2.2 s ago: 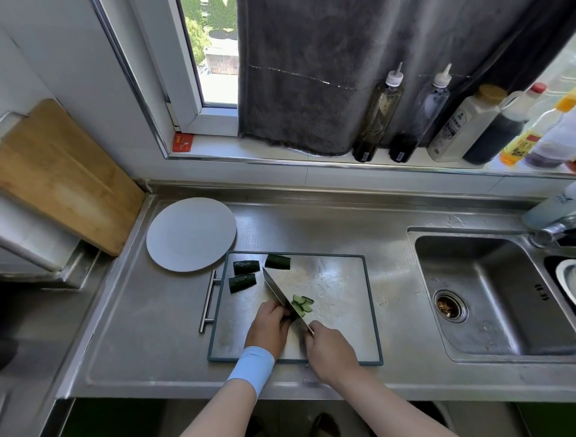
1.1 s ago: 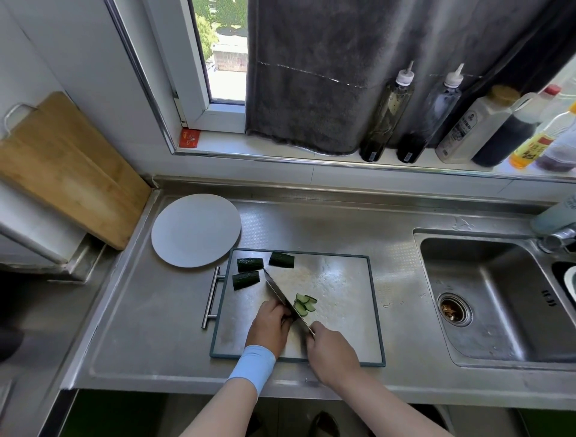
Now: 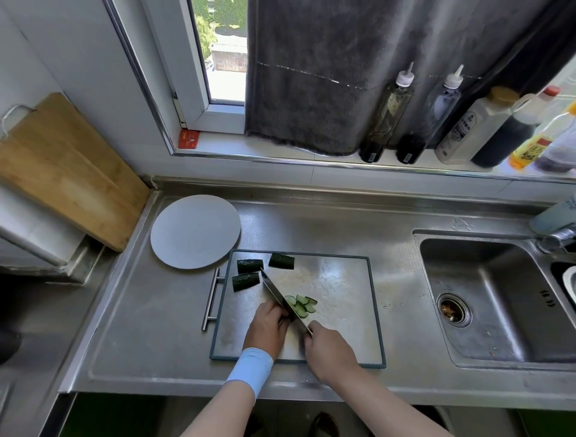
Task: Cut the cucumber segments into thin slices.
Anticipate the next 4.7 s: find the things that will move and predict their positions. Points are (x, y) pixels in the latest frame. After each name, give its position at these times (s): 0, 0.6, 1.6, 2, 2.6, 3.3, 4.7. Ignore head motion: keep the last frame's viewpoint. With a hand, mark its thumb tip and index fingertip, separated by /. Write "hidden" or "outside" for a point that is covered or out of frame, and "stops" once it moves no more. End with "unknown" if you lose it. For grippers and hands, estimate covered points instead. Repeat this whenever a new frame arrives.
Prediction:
steel kitchen cleaver: (284, 302) (287, 307) (285, 305) (288, 303) (292, 297) (289, 304) (316, 326)
left hand: (286, 321)/(287, 318) (287, 320)/(286, 317) (285, 319)/(284, 316) (282, 319)/(283, 314) (287, 316)/(286, 314) (282, 316)/(288, 314) (306, 301)/(304, 288)
right hand: (308, 332)/(308, 340) (311, 337)/(311, 346) (310, 334)/(309, 347) (313, 332)/(312, 346) (314, 323)/(314, 338) (314, 327)/(314, 342) (342, 338)/(338, 319)

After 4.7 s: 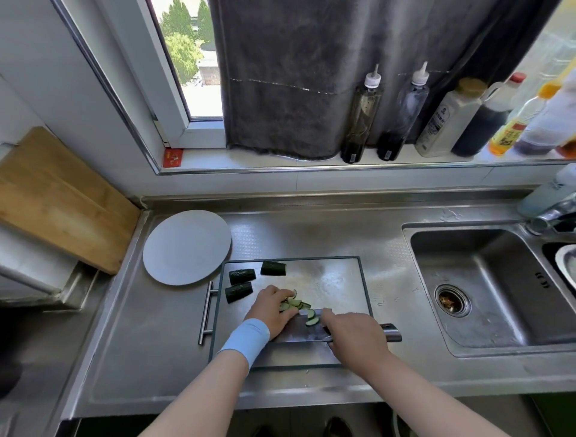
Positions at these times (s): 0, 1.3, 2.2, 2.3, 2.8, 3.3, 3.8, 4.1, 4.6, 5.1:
steel kitchen cleaver: (308, 330) (298, 319) (301, 317) (303, 312) (327, 288) (319, 280) (329, 286) (331, 289) (307, 298) (293, 308)
dark green cucumber segment: (274, 268) (274, 268) (274, 268) (274, 268) (278, 269) (277, 292) (284, 310) (286, 312) (286, 316) (290, 317)
pile of thin cucumber slices: (299, 308) (305, 302) (305, 302) (314, 298) (335, 281) (333, 280) (341, 278) stops
left hand: (297, 306)/(295, 293) (237, 304)/(243, 292) (258, 301)/(262, 288) (261, 298)/(262, 286) (269, 278)/(277, 249) (268, 299)/(276, 281) (277, 316)/(286, 296) (281, 317)/(288, 297) (283, 322)/(286, 304) (289, 324)/(290, 313)
right hand: (335, 339)/(329, 321) (321, 333)/(328, 338) (325, 336)/(328, 339) (328, 332)/(331, 335) (347, 312)/(350, 316) (336, 302)/(337, 301) (351, 302)/(354, 302) (355, 302)/(359, 301) (334, 314)/(334, 309) (324, 330)/(313, 330)

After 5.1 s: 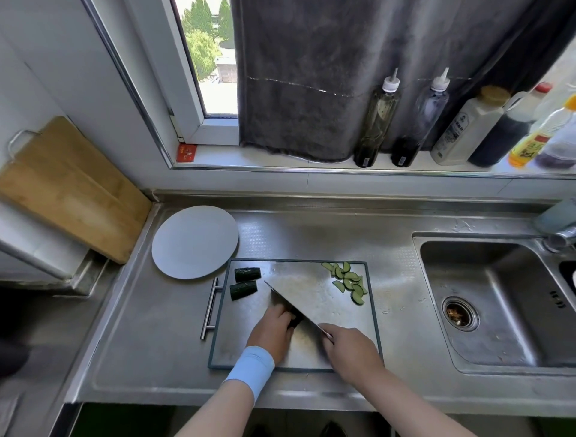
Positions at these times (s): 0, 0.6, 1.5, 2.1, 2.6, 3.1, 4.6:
right hand: (326, 335)/(316, 334) (324, 338)/(315, 323) (319, 336)/(309, 337) (326, 341)/(317, 344) (321, 337)/(312, 344) stops

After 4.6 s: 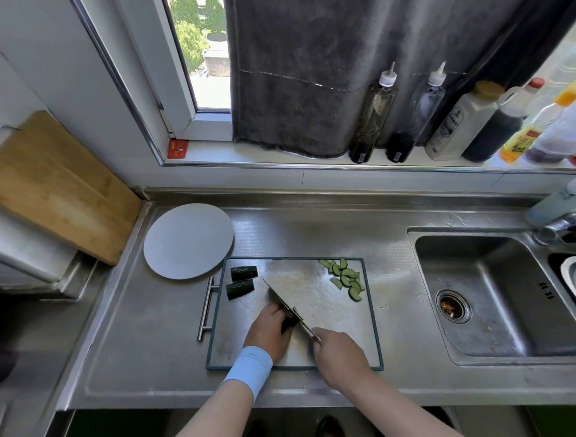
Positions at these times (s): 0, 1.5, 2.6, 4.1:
right hand: (318, 337)/(310, 345) (312, 335)/(304, 344) (311, 336)/(306, 347) (313, 341)/(308, 357)

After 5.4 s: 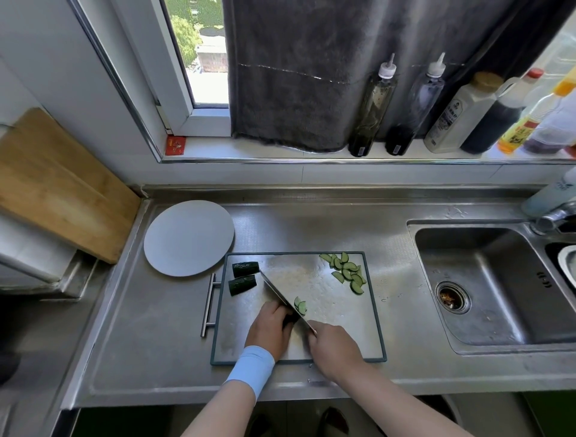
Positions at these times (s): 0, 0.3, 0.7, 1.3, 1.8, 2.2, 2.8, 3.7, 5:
right hand: (311, 329)/(302, 333) (312, 332)/(307, 342) (316, 335)/(311, 349) (311, 329)/(306, 341) (313, 334)/(309, 349) (309, 330)/(305, 343) (315, 337)/(314, 354) (309, 329)/(303, 338) (306, 331)/(301, 337)

